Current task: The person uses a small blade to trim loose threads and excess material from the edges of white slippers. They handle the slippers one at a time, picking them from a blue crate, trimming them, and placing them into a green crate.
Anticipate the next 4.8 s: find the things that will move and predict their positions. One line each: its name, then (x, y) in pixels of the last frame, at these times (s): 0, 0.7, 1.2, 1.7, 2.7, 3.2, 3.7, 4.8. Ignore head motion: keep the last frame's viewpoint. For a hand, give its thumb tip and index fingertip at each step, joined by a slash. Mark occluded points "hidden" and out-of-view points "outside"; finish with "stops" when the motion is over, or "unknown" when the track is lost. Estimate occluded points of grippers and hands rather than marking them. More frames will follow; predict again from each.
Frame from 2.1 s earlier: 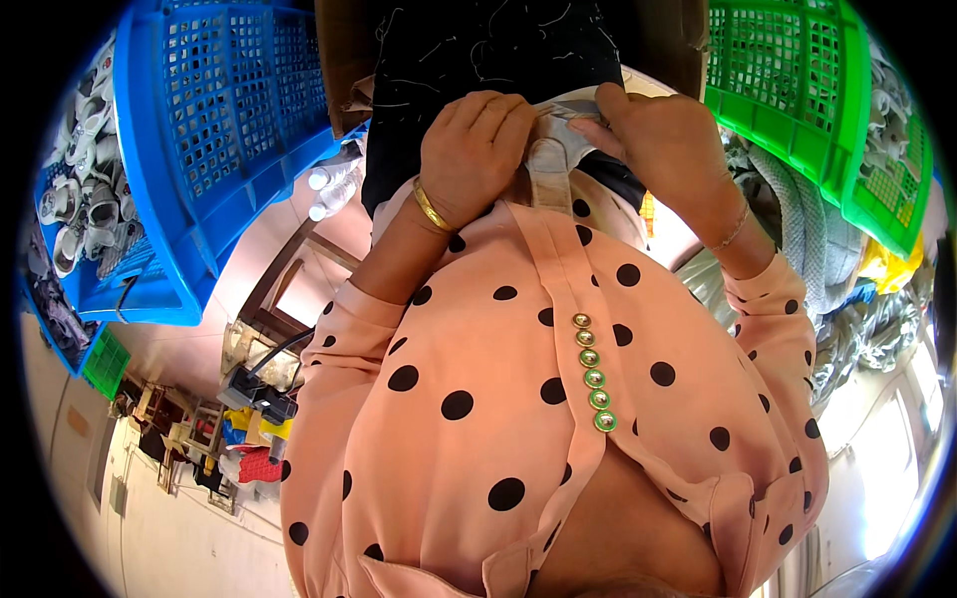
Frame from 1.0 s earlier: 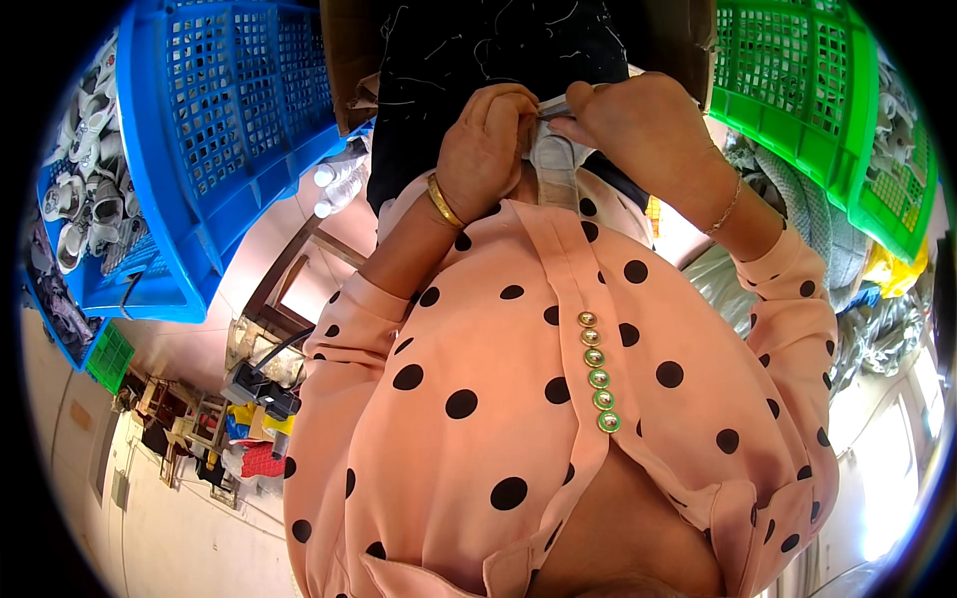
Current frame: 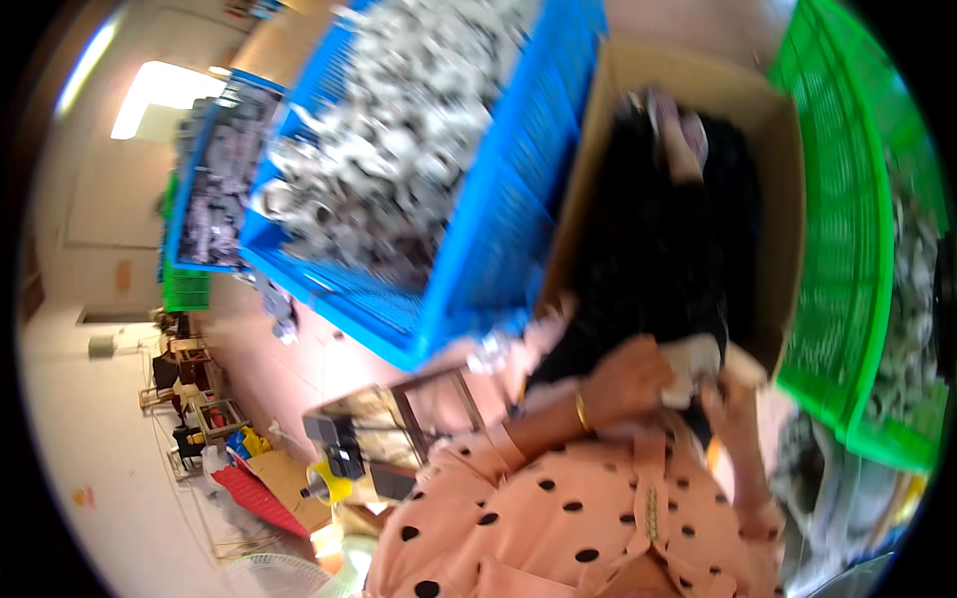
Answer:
small white strapped slipper: (685, 365) (693, 382) (668, 438) (665, 419) (665, 385) (662, 387) (654, 393) (648, 394)
metal thread snips: (714, 360) (747, 372) (722, 385) (720, 356) (698, 368) (716, 351) (694, 376) (685, 376)
left hand: (663, 392)/(670, 383) (695, 396)/(694, 387) (669, 424)/(679, 414) (669, 392)/(667, 390) (676, 352)/(682, 350) (674, 337)/(674, 342) (660, 348)/(661, 356) (655, 347)/(663, 356)
right hand: (700, 389)/(709, 381) (720, 372)/(735, 377) (701, 384)/(697, 402) (703, 358)/(695, 377) (694, 378)/(723, 382) (694, 345)/(692, 352) (679, 386)/(709, 390) (669, 387)/(704, 385)

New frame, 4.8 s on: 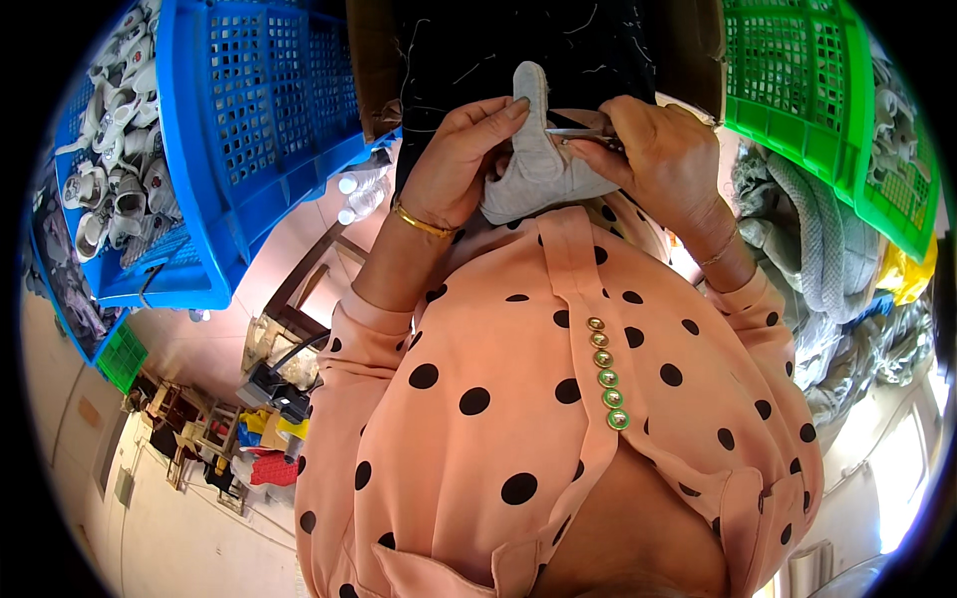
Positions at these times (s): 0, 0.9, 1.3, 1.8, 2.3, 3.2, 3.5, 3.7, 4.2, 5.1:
small white strapped slipper: (541, 170) (555, 172) (561, 167) (566, 168) (566, 171) (568, 173) (571, 175) stops
metal thread snips: (586, 127) (585, 109) (645, 79) (627, 85) (613, 117) (620, 113) (618, 117) (625, 111) (612, 116) (623, 123)
left hand: (521, 103)/(541, 111) (541, 113)/(551, 117) (541, 113)/(547, 119) (547, 109)/(557, 103) (549, 111)/(557, 115) (551, 110)/(560, 122) (557, 117)/(566, 127) (559, 118)/(568, 127) (559, 120)/(571, 126) (565, 128)/(574, 131)
right hand: (567, 150)/(622, 133) (577, 136)/(585, 124) (603, 97)/(601, 98) (594, 112)/(626, 102) (601, 131)/(664, 123) (610, 130)/(668, 125) (610, 136)/(673, 130) (615, 131)/(677, 126) (606, 136)/(660, 118) (622, 140)/(682, 133)

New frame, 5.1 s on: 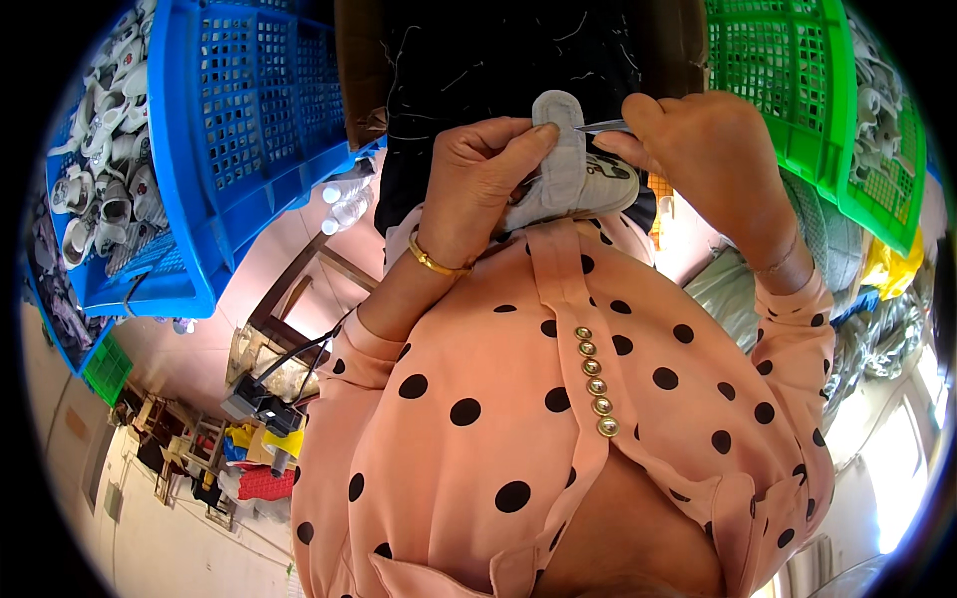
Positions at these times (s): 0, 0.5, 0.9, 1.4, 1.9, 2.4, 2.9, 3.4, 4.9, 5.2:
metal thread snips: (607, 127) (614, 126) (608, 130) (615, 90) (604, 80) (620, 80) (619, 113) (610, 114) (599, 95) (604, 91)
left hand: (550, 133)/(558, 136) (546, 125)/(554, 132) (551, 131)/(559, 137) (558, 139)/(567, 126) (561, 147)/(571, 122) (573, 110)/(565, 104) (555, 103)/(557, 107) (555, 111)/(558, 111) (535, 108)/(545, 102) (476, 85)/(488, 65)
right hand: (606, 144)/(666, 136) (610, 145)/(672, 133) (609, 148)/(670, 141) (580, 98)/(595, 121) (577, 90)/(582, 122) (590, 91)/(601, 107) (611, 128)/(672, 123) (610, 134)/(666, 128) (567, 111)/(588, 120) (576, 104)/(593, 122)

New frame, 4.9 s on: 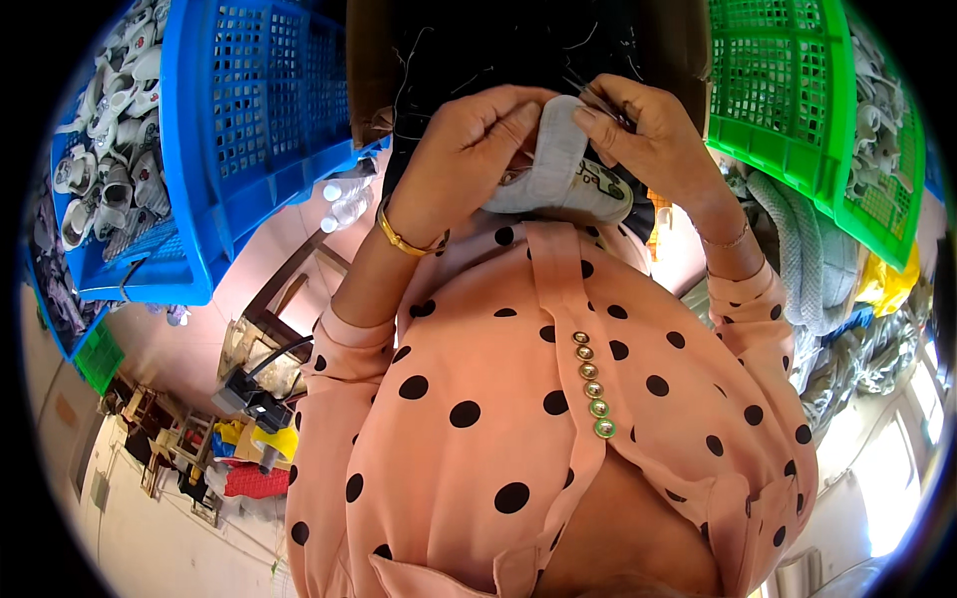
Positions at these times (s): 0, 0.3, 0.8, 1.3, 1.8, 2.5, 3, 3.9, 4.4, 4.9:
small white strapped slipper: (555, 176) (553, 174) (550, 172) (557, 168) (558, 169) (556, 182) (499, 94) (558, 184) (559, 178) (563, 185)
metal thread snips: (604, 103) (609, 99) (602, 98) (608, 98) (606, 95) (607, 131) (675, 105) (631, 101) (605, 101) (618, 112)
left hand: (541, 113)/(551, 108) (485, 88)/(497, 68) (486, 79)/(492, 65) (533, 139)/(529, 128) (530, 146)/(516, 107) (534, 140)/(555, 129) (537, 146)/(539, 117) (560, 131)/(559, 114) (561, 133)/(557, 106) (562, 153)/(563, 116)
right hand: (573, 117)/(592, 127) (581, 110)/(598, 129) (576, 108)/(591, 119) (574, 107)/(594, 101) (567, 98)/(577, 117) (578, 137)/(592, 131) (621, 131)/(624, 91) (605, 120)/(630, 94) (590, 123)/(656, 117) (599, 119)/(636, 120)

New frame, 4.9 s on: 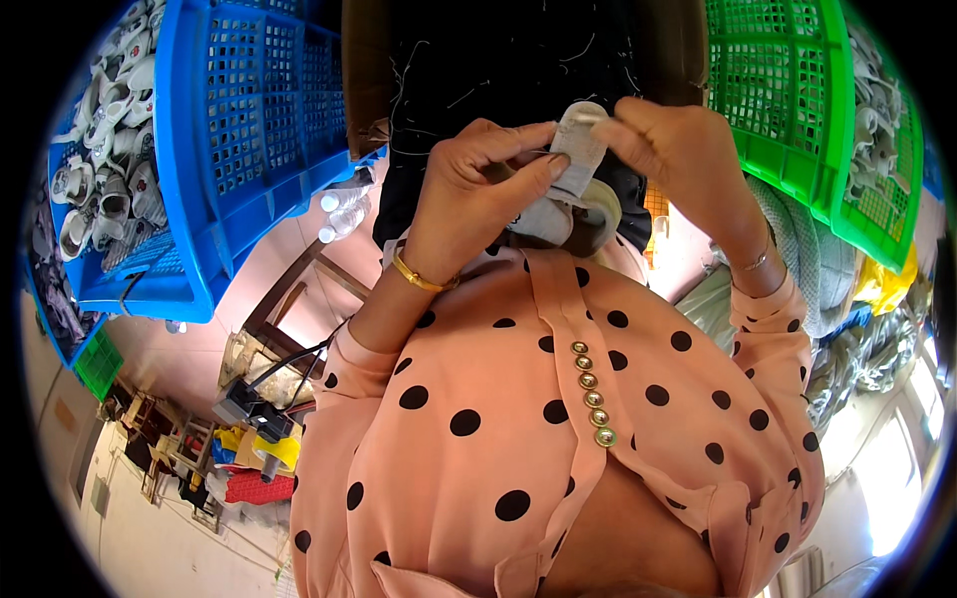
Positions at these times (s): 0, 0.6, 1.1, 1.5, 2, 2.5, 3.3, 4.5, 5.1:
metal thread snips: (616, 127) (617, 114) (619, 104) (612, 117) (611, 118) (617, 120) (610, 124) (600, 136) (603, 139)
left hand: (560, 170)/(560, 131) (531, 115)/(536, 93) (560, 140)/(561, 129) (560, 145)/(563, 128) (560, 147)/(564, 129) (562, 149)/(562, 130) (566, 154)/(574, 143) (562, 161)/(571, 145) (563, 164)/(577, 148)
right hand: (597, 135)/(634, 134) (580, 121)/(588, 137) (591, 128)/(633, 114) (606, 137)/(656, 123) (596, 140)/(662, 134) (603, 141)/(668, 141) (588, 144)/(647, 136) (599, 157)/(655, 146) (603, 157)/(654, 147)

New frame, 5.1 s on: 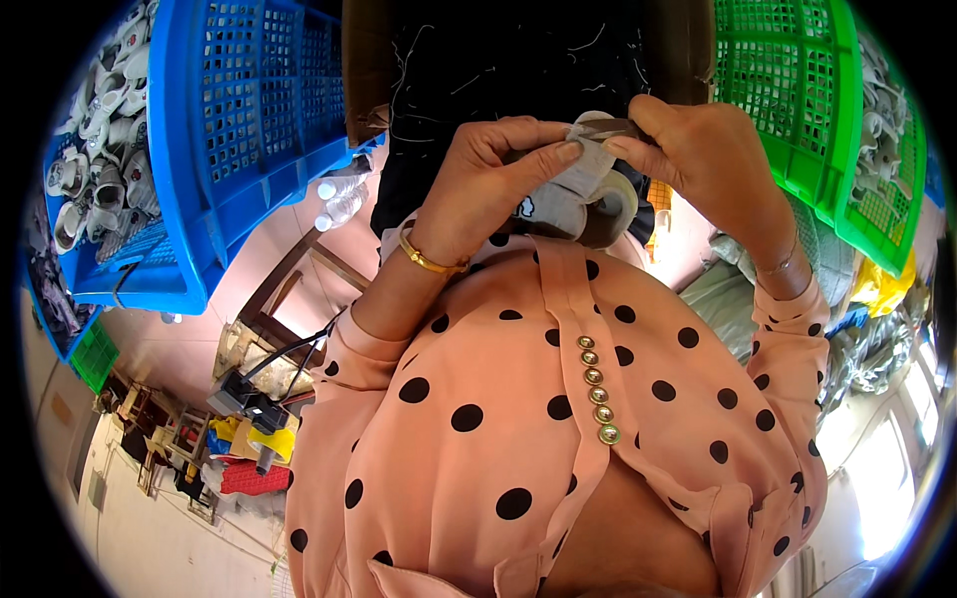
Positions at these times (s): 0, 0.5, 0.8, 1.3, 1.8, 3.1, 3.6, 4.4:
small white strapped slipper: (570, 197) (571, 201) (569, 199) (560, 181) (563, 177) (559, 182) (542, 210) (543, 214)
metal thread snips: (610, 130) (607, 137) (627, 97) (624, 78) (632, 90) (619, 106) (589, 176) (601, 161)
left hand: (569, 155)/(583, 138) (571, 160)/(581, 144) (571, 153)/(581, 139) (533, 120)/(529, 90) (545, 113)/(542, 101) (564, 137)/(555, 133) (551, 132)/(547, 137) (559, 146)/(555, 152)
right hand: (610, 148)/(661, 139) (602, 154)/(656, 149) (618, 119)/(625, 124) (597, 90)/(592, 104) (591, 95)/(605, 93) (584, 120)/(588, 119) (581, 159)/(582, 128) (595, 176)/(646, 170)

